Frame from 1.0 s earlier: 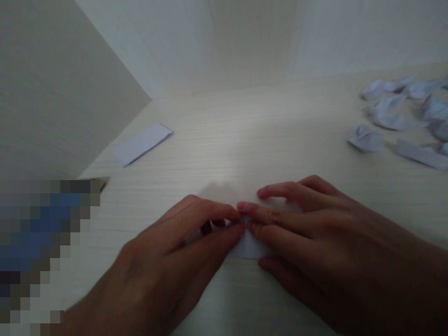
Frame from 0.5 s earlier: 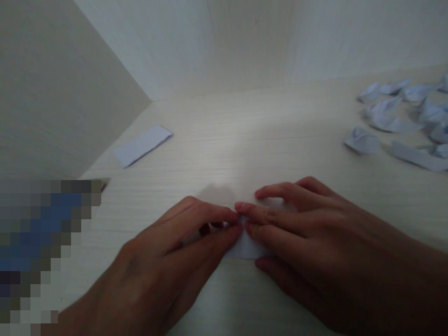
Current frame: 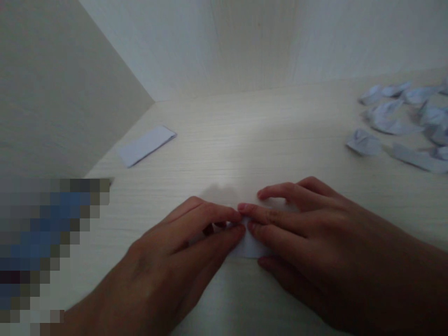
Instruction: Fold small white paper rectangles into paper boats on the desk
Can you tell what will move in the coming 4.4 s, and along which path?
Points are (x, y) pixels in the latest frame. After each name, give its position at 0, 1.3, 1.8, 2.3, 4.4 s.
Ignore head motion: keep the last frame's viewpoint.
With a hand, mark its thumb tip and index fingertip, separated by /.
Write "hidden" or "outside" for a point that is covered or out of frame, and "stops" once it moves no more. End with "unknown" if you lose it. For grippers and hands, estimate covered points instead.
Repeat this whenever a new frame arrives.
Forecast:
small folded white paper: (249, 243) (239, 239) (247, 237) (254, 240) (246, 242)
left hand: (231, 243)/(251, 237) outside/(237, 259) unknown
right hand: (263, 249)/(252, 242) (264, 246)/(252, 241) (269, 234)/(256, 221) (263, 221)/(261, 200) (285, 261)/(258, 269)

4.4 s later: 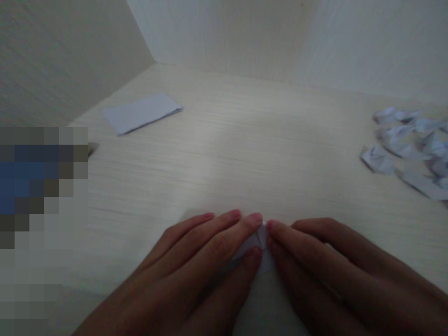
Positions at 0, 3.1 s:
right hand: (300, 265)/(271, 270) (292, 305)/(262, 269)

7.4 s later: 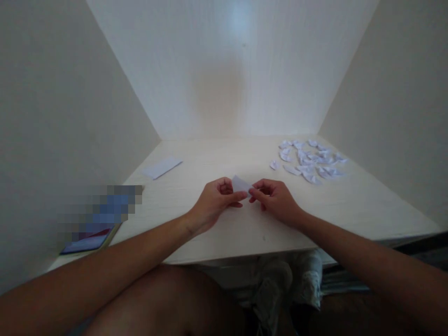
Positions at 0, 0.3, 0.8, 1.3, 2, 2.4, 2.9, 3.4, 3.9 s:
left hand: (248, 194)/(238, 190) (246, 192)/(241, 187) (247, 193)/(245, 182) (246, 191)/(244, 181) (248, 194)/(241, 186) (245, 191)/(243, 186) (246, 190)/(244, 184) (245, 188)/(239, 175) (246, 193)/(241, 178)
right hand: (248, 190)/(249, 194) (248, 191)/(251, 195) (246, 196)/(243, 185) (249, 195)/(245, 184) (250, 193)/(249, 186) (245, 193)/(244, 185) (244, 195)/(245, 191) (247, 190)/(255, 176) (245, 194)/(251, 184)

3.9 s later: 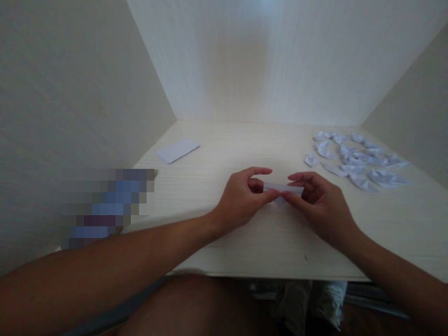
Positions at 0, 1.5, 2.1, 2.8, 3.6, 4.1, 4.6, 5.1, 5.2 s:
left hand: (284, 194)/(274, 173) (276, 186)/(267, 167) (282, 193)/(279, 187) (284, 198)/(287, 187) (284, 197)/(286, 192) (286, 196)/(284, 189) (287, 192)/(284, 180) (285, 193)/(287, 187) (285, 193)/(286, 188)
right hand: (282, 194)/(287, 182) (292, 187)/(302, 188) (291, 193)/(289, 190) (286, 199)/(284, 188) (285, 196)/(283, 189) (286, 194)/(287, 189) (287, 194)/(289, 185) stops

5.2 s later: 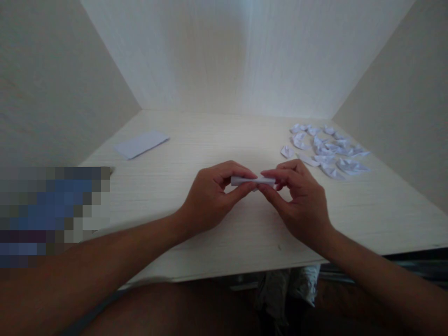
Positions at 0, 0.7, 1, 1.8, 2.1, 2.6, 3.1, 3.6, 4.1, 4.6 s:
small folded white paper: (253, 182) (255, 187) (255, 189) (258, 186) (258, 186) (260, 187) (260, 187) (258, 185) (260, 197) (257, 200)
left hand: (257, 186)/(258, 181) (259, 191)/(261, 187) (259, 191)/(258, 189) (258, 188)/(258, 187) (258, 189)/(258, 187) (259, 190)/(260, 188) (258, 189)/(262, 191) (256, 186)/(252, 188) (260, 195)/(259, 193) (258, 194)/(257, 182)
right hand: (261, 186)/(261, 177) (259, 193)/(260, 190) (260, 193)/(261, 191) (263, 190)/(264, 184) (263, 190)/(264, 185) (263, 191)/(266, 179) (263, 189)/(264, 182) (293, 175)/(295, 167) (264, 195)/(262, 203) (263, 198)/(258, 205)

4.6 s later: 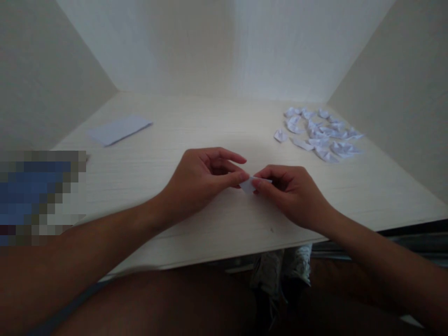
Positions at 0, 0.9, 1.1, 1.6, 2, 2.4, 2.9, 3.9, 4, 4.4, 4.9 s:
small folded white paper: (249, 185) (258, 168) (257, 172) (255, 168) (249, 161) (242, 161) (242, 162) (239, 163) stops
left hand: (249, 178)/(248, 166) (248, 166)/(250, 157) (254, 175)/(255, 176) (255, 171)/(248, 170) (252, 163)/(243, 165) (246, 162)/(237, 162) (245, 163)/(241, 162) (245, 160)/(235, 164) (245, 160)/(235, 165) (245, 161)/(238, 165) (240, 154)/(237, 162)
right hand: (254, 183)/(250, 190) (265, 169)/(265, 178) (257, 176)/(249, 186) (248, 174)/(236, 174) (260, 157)/(251, 166) (247, 167)/(239, 169) (245, 168)/(238, 172) (245, 168)/(238, 173) (246, 167)/(239, 171) (247, 167)/(240, 167) (244, 175)/(244, 166)

